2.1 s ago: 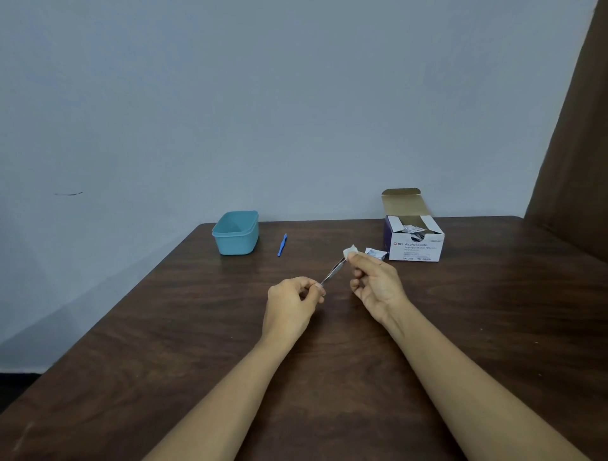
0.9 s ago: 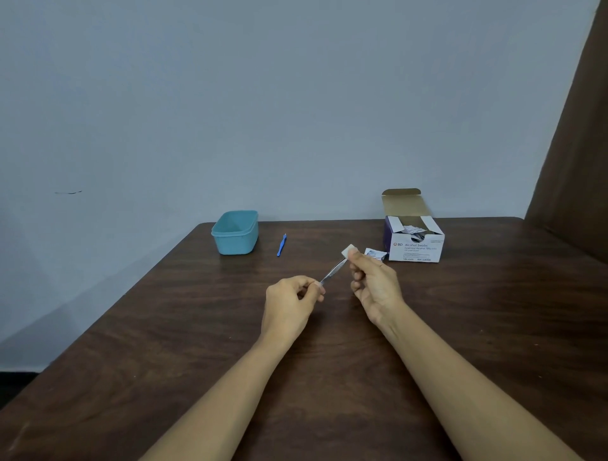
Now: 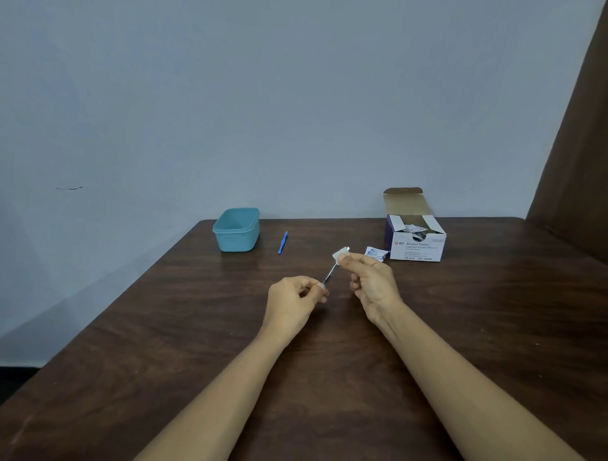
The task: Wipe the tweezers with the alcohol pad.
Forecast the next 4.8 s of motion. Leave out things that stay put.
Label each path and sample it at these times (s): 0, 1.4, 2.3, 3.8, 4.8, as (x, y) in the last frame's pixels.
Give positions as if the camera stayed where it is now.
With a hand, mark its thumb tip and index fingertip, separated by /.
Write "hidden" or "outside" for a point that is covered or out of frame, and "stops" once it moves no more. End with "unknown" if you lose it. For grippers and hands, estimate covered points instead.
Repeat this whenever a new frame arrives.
metal tweezers: (333, 270) (333, 264) (326, 262) (323, 258) (321, 259)
white alcohol pad: (340, 255) (335, 258) (324, 269) stops
right hand: (336, 257)/(337, 258) (331, 261)/(334, 259) (319, 268)/(321, 281) (320, 271)/(320, 283) (318, 265)/(316, 282)

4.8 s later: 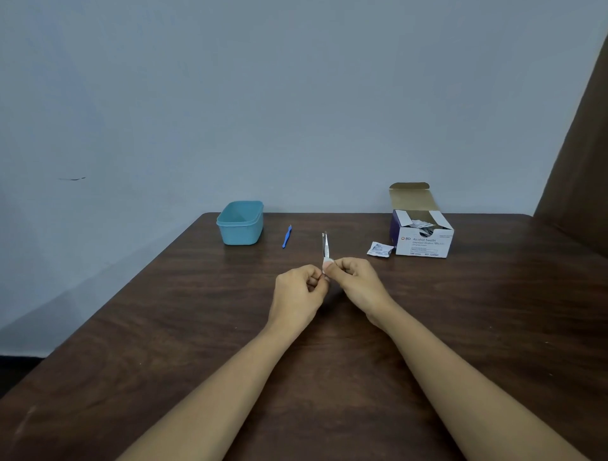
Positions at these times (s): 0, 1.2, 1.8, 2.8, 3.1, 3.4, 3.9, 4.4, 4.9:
metal tweezers: (327, 254) (326, 255) (341, 265) (335, 267) (336, 268) (312, 250) (311, 250) (317, 251) (315, 259)
white alcohol pad: (328, 263) (327, 264) (344, 254) (337, 256) (353, 244) (338, 256) (327, 268) (320, 277) (321, 285)
left hand: (326, 277)/(327, 283) (325, 279)/(326, 286) (335, 287)/(335, 291) (338, 273)/(339, 277) (338, 274)/(339, 277) (317, 257)/(321, 256) (315, 257)/(319, 254) (319, 260)/(320, 257) (313, 253)/(317, 253)
right hand: (324, 260)/(322, 277) (322, 266)/(323, 277) (341, 250)/(337, 264) (336, 253)/(332, 264) (350, 244)/(348, 248) (336, 255)/(335, 258) (330, 265)/(325, 265) (318, 272)/(315, 275) (315, 278)/(316, 290)

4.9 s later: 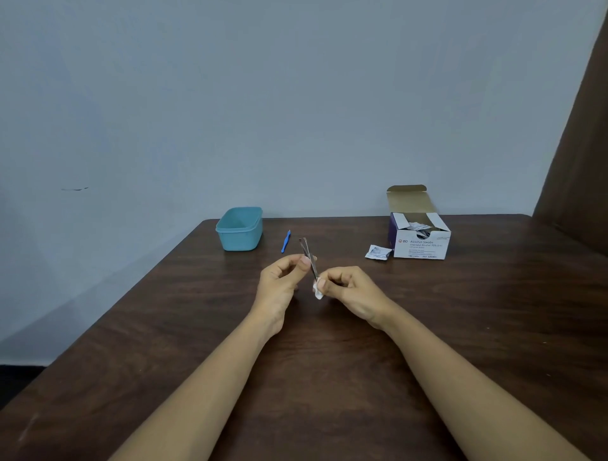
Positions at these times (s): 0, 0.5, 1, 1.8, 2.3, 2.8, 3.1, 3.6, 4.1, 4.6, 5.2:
metal tweezers: (312, 263) (319, 270) (308, 264) (308, 268) (316, 268) (333, 255) (333, 251) (334, 253) (342, 265) (344, 264) (293, 231)
white alcohol pad: (318, 289) (322, 279) (314, 287) (311, 288) (318, 282) (328, 264) (328, 262) (331, 259) (352, 249) (357, 247) (347, 253)
left hand: (310, 257)/(314, 257) (320, 266)/(323, 266) (306, 258)/(310, 258) (308, 259)/(310, 261) (315, 264)/(316, 262) (323, 266)/(322, 266) (335, 276)/(334, 279) (333, 278)/(335, 281) (339, 282)/(337, 286) (338, 283)/(336, 286) (286, 248)/(287, 254)
right hand: (313, 282)/(314, 293) (319, 270)/(317, 288) (311, 286)/(312, 291) (306, 288)/(310, 294) (315, 277)/(317, 285) (330, 260)/(326, 264) (330, 257)/(328, 261) (334, 255)/(330, 258) (351, 246)/(351, 248) (355, 244)/(357, 247) (349, 249)/(346, 252)

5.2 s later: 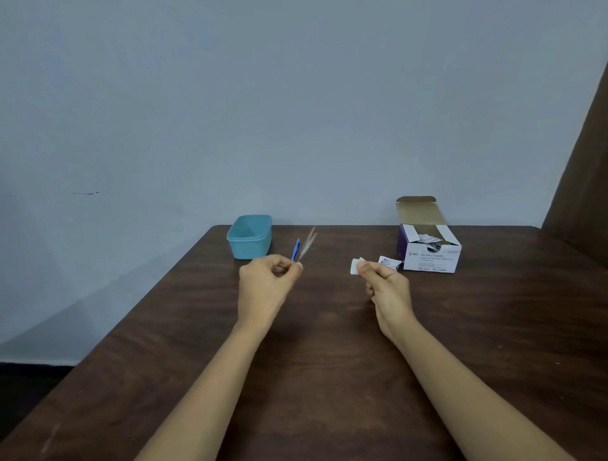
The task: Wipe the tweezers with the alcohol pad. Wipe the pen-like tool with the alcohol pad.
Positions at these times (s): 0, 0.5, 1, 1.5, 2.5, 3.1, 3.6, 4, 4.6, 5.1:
metal tweezers: (306, 246) (238, 210) (248, 229) (254, 235) (252, 234) (252, 234) hidden hidden hidden hidden
white alcohol pad: (357, 266) (319, 243) (311, 252) (308, 253) (324, 242) (331, 238) (343, 251) (346, 259) (351, 262) (348, 263)
blue pen-like tool: (295, 250) (295, 250) (295, 250) (295, 250) (296, 242) (306, 240) (327, 267) (332, 275) stops
left hand: (298, 261)/(299, 267) (230, 222)/(229, 230) (240, 223)/(236, 218) (239, 227)/(240, 228) (290, 249)/(284, 244) (296, 251)/(297, 256) (311, 279)/(314, 283) (316, 285)/(319, 286) stops
right hand: (360, 263)/(356, 265) (320, 239)/(319, 242) (312, 247)/(311, 252) (307, 247)/(307, 255) (326, 240)/(326, 241) (334, 238)/(335, 237) (343, 252)/(342, 251) (345, 261)/(345, 259) stops

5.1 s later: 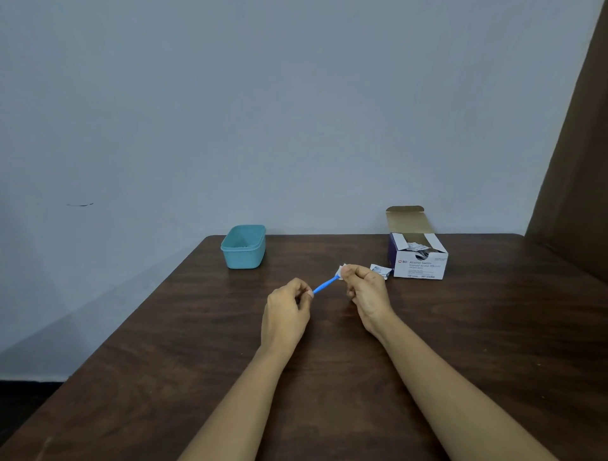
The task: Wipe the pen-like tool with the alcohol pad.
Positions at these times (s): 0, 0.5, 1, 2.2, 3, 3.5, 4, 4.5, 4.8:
left hand: (309, 292)/(311, 291) (306, 291)/(309, 290) (303, 289)/(308, 291) (303, 288)/(308, 288) (307, 288)/(311, 288) (313, 289)/(316, 289) (319, 290)/(323, 293) (328, 294)/(336, 308) (328, 290)/(336, 309)

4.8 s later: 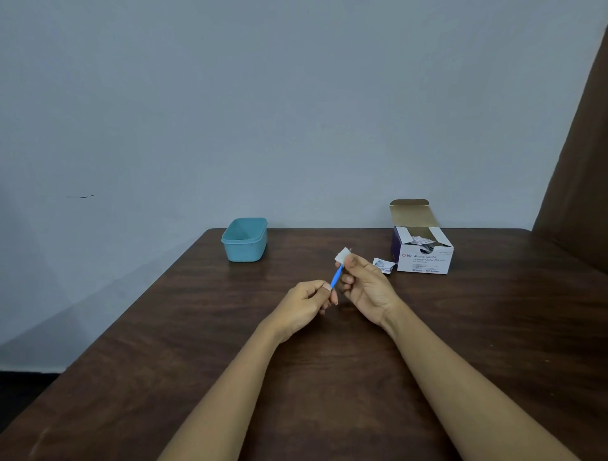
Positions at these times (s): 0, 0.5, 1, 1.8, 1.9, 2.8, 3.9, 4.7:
white alcohol pad: (343, 257) (344, 258) (346, 261) (345, 260) (345, 260) (337, 266) (340, 263) (327, 268)
blue pen-like tool: (335, 278) (334, 276) (335, 278) (334, 277) (334, 277) (332, 276) (333, 281) (326, 270)
left hand: (330, 284)/(338, 303) (325, 282)/(329, 303) (325, 283)/(331, 302) (322, 280)/(329, 299) (322, 281)/(329, 299) (322, 283)/(331, 298) (332, 291)/(336, 299) (326, 279)/(333, 285)
right hand: (343, 257)/(336, 261) (343, 257)/(335, 254) (342, 260)/(338, 260) (342, 257)/(340, 258) (342, 256)/(341, 259) (333, 261)/(326, 269) (340, 255)/(332, 263) (322, 267)/(316, 275)

